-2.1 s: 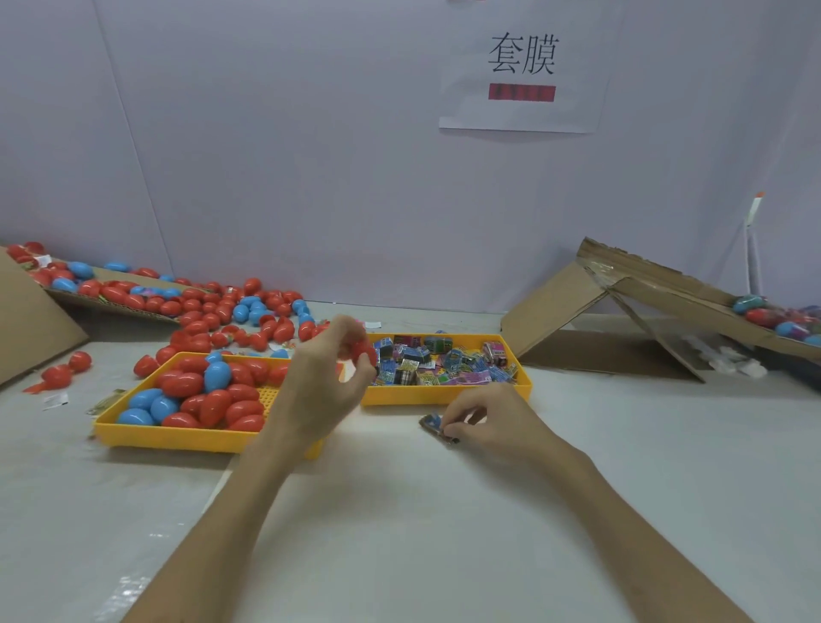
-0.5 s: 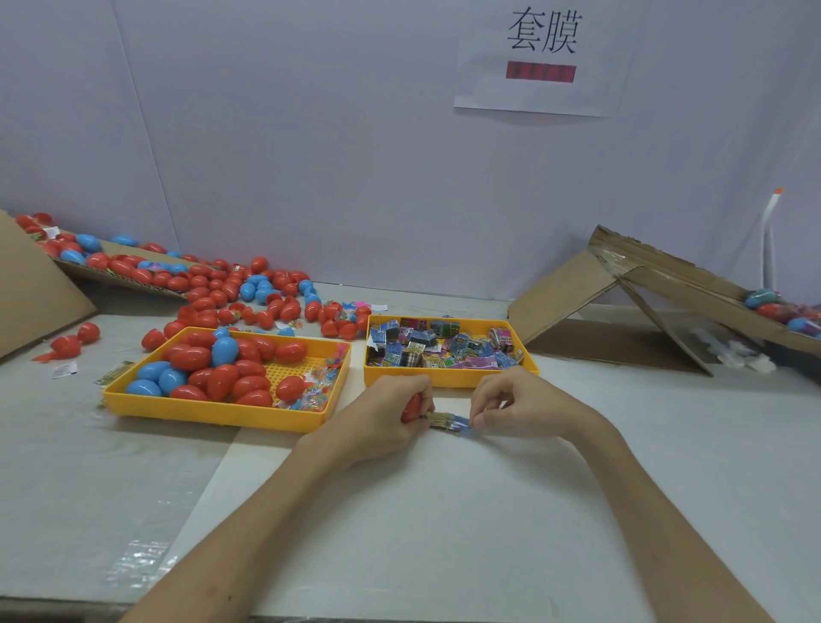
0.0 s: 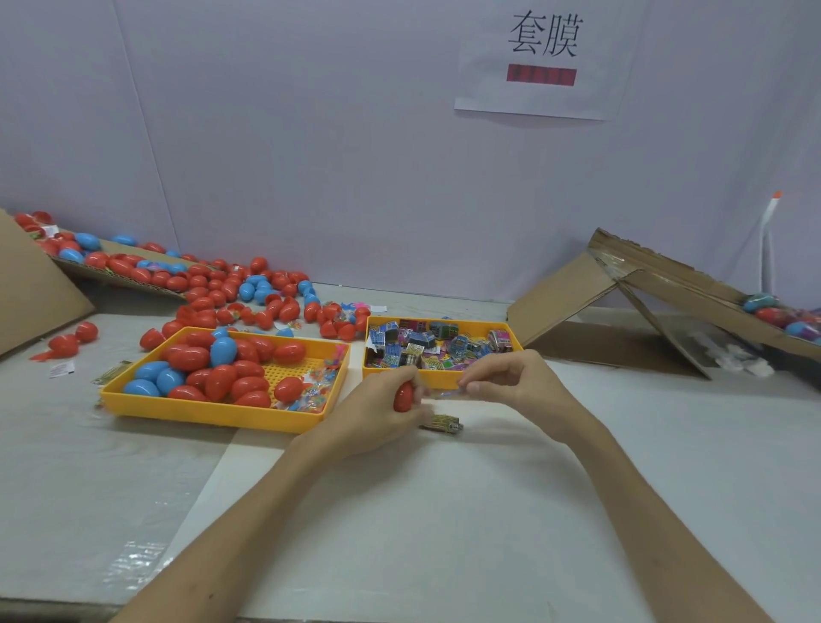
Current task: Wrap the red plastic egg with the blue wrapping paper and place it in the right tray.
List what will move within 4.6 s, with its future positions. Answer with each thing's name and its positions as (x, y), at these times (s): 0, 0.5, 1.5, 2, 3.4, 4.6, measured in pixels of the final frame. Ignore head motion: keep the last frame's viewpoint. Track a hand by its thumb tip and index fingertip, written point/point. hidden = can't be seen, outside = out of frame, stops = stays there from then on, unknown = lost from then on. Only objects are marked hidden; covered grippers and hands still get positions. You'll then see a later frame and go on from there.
red plastic egg: (404, 397) (393, 377) stops
blue wrapper sleeve: (448, 393) (438, 393) (435, 394) (441, 392) (435, 383) (428, 390)
left hand: (431, 409)/(417, 402) (426, 389)/(412, 381) (431, 383)/(410, 378) (439, 395)/(415, 385) (430, 384)/(410, 376) (415, 389)/(406, 381)
right hand: (466, 390)/(462, 386) (451, 396)/(447, 386) (441, 387)/(439, 379) (438, 377)/(439, 378) (438, 383)/(440, 385) (435, 389)/(426, 381)

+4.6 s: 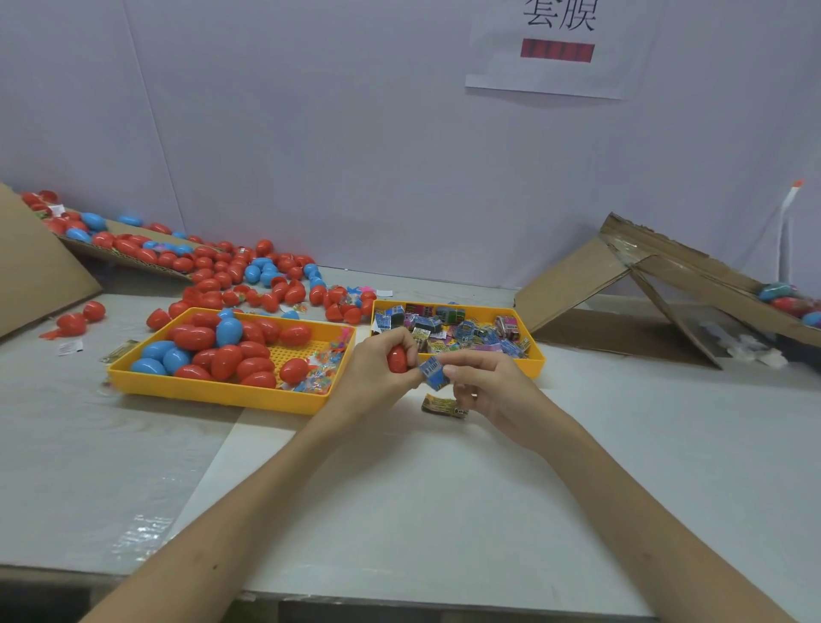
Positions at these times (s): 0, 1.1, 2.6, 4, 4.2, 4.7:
red plastic egg: (398, 361) (422, 336) (427, 341) (430, 355) stops
blue wrapper sleeve: (434, 374) (463, 335) (453, 341) (448, 361) stops
left hand: (420, 372)/(412, 365) (429, 346)/(423, 332) (423, 337)/(423, 323) (440, 363)/(441, 339) (440, 366)/(439, 344) (439, 367)/(438, 348)
right hand: (441, 373)/(432, 365) (471, 346)/(472, 336) (462, 349)/(453, 339) (449, 354)/(449, 346) (449, 354)/(449, 350) (448, 355)/(447, 354)

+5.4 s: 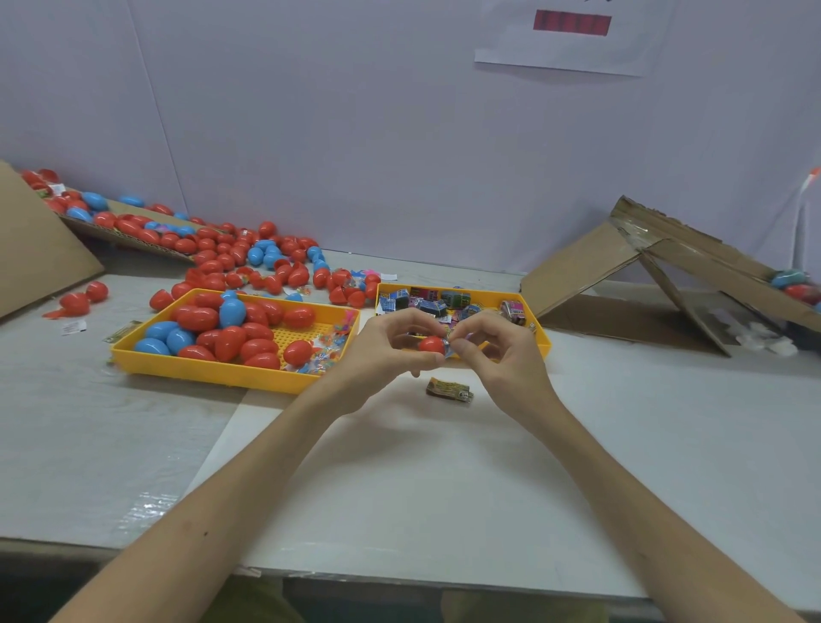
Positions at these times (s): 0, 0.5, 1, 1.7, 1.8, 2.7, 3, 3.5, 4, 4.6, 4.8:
red plastic egg: (432, 346) (431, 345) (431, 346) (433, 344) (433, 346) (432, 341) (442, 342) (437, 335) (441, 331) stops
blue wrapper sleeve: (448, 347) (446, 346) hidden hidden hidden (438, 325) (440, 328) (436, 318) stops
left hand: (444, 357)/(446, 336) (440, 355)/(445, 338) (439, 358)/(445, 340) (443, 356)/(439, 336) (443, 358)/(439, 337) (434, 332)/(431, 328) (436, 333)/(438, 331) (431, 324)/(442, 328) (437, 322)/(454, 325) (438, 320)/(461, 321) (438, 321)/(462, 324)
right hand: (452, 342)/(451, 340) (446, 348)/(448, 345) (446, 347)/(447, 345) (446, 349)/(448, 347) (446, 351)/(448, 348) (434, 355)/(440, 330) (440, 348)/(444, 328) (447, 341)/(446, 321) (458, 336)/(458, 324) stops

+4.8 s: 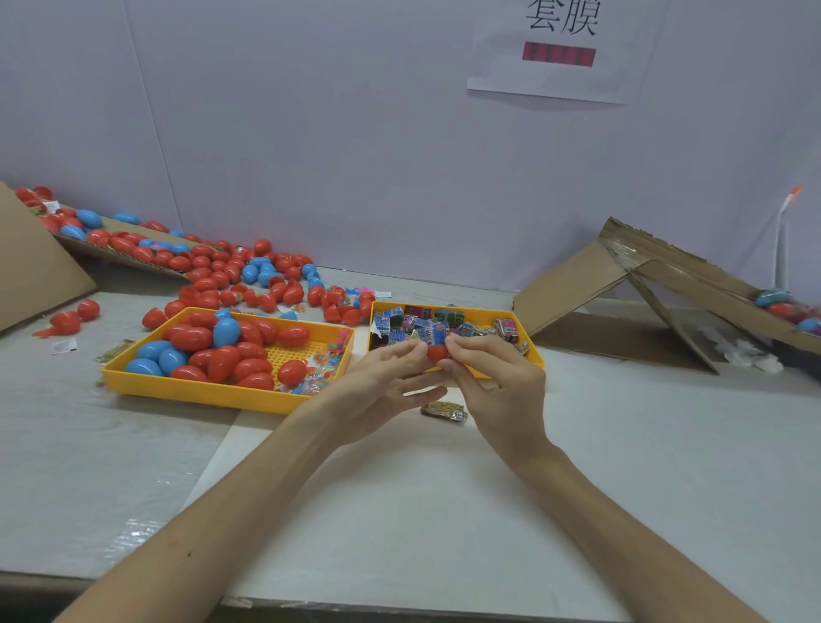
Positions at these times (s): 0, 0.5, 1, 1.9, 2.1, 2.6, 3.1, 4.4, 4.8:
right hand: (451, 360)/(454, 339) (446, 356)/(454, 324) (448, 361)/(450, 338) (446, 354)/(453, 323) (445, 356)/(450, 327) (447, 357)/(453, 332) (441, 361)/(445, 322) (445, 360)/(448, 334) (449, 360)/(451, 339)

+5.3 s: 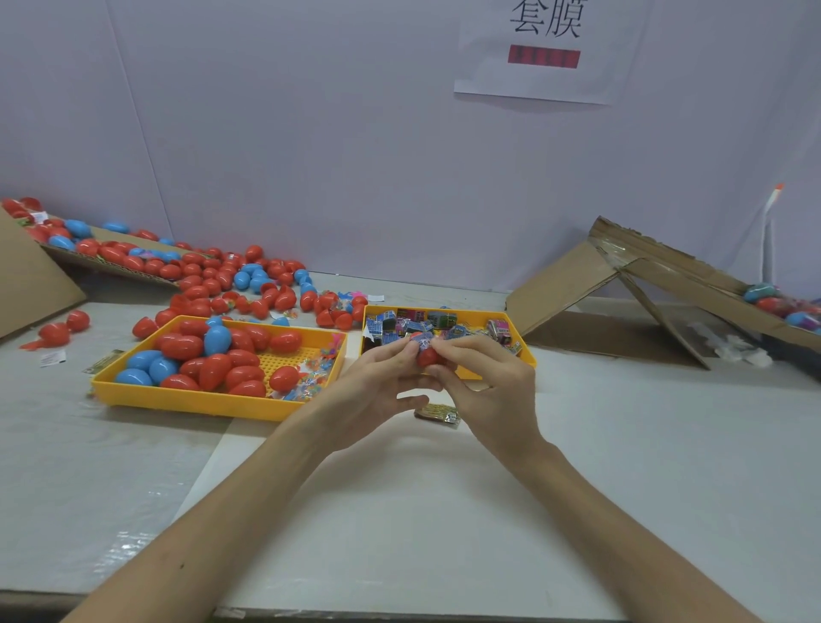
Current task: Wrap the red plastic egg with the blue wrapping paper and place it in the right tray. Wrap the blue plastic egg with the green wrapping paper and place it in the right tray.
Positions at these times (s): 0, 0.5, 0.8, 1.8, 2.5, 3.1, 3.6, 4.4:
blue plastic egg: (217, 340) (217, 340) (217, 340) (217, 340) (238, 329) (255, 320) (399, 400) (404, 404)
bundle of green wrapper sleeves: (437, 414) (437, 414) (437, 414) (437, 414) (437, 414) (437, 411) (436, 397) (437, 395)
yellow-green wrapper sleeve: hidden hidden hidden hidden (438, 411) (436, 409) (436, 395) (440, 393)
left hand: (424, 340)/(445, 351) (425, 346)/(445, 352) (426, 342)/(446, 351) (405, 333)/(418, 332) (254, 335)/(255, 302) (262, 314)/(267, 298) (443, 407)/(433, 368) (435, 396)/(430, 382)
right hand: (438, 362)/(439, 338) (438, 362)/(434, 341) (430, 371)/(430, 328) (442, 351)/(449, 333) (531, 299)/(523, 288) (440, 419)/(437, 401) (444, 407)/(438, 378) (449, 384)/(449, 389)

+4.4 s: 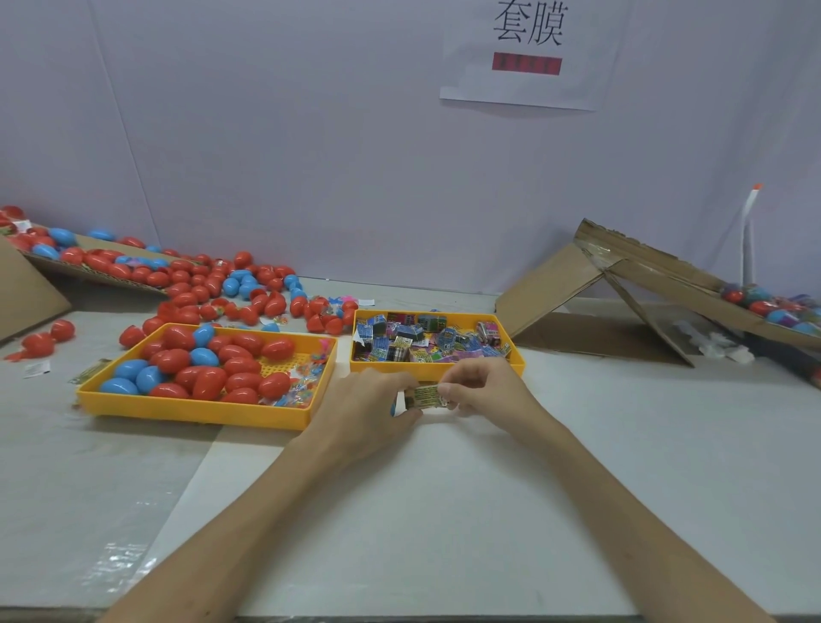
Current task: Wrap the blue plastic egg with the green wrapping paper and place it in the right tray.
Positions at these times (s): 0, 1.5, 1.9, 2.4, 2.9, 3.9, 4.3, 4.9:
blue plastic egg: (394, 407) hidden hidden (385, 385) stops
yellow-green wrapper sleeve: (431, 396) (444, 389) (477, 378) (437, 382) (430, 383) (433, 380) (432, 386) (427, 377)
left hand: (425, 399)/(421, 385) (420, 394)/(419, 381) (418, 398)/(414, 380) (431, 376)/(431, 370) (422, 377)/(420, 384) (434, 384)/(428, 374) (429, 384)/(427, 390) (428, 374)/(419, 383)
right hand: (439, 387)/(439, 391) (458, 380)/(457, 383) (488, 366)/(486, 368) (446, 374)/(447, 373) (446, 364)/(445, 356) (434, 384)/(435, 367) (435, 389)/(431, 362) (427, 377)/(436, 377)

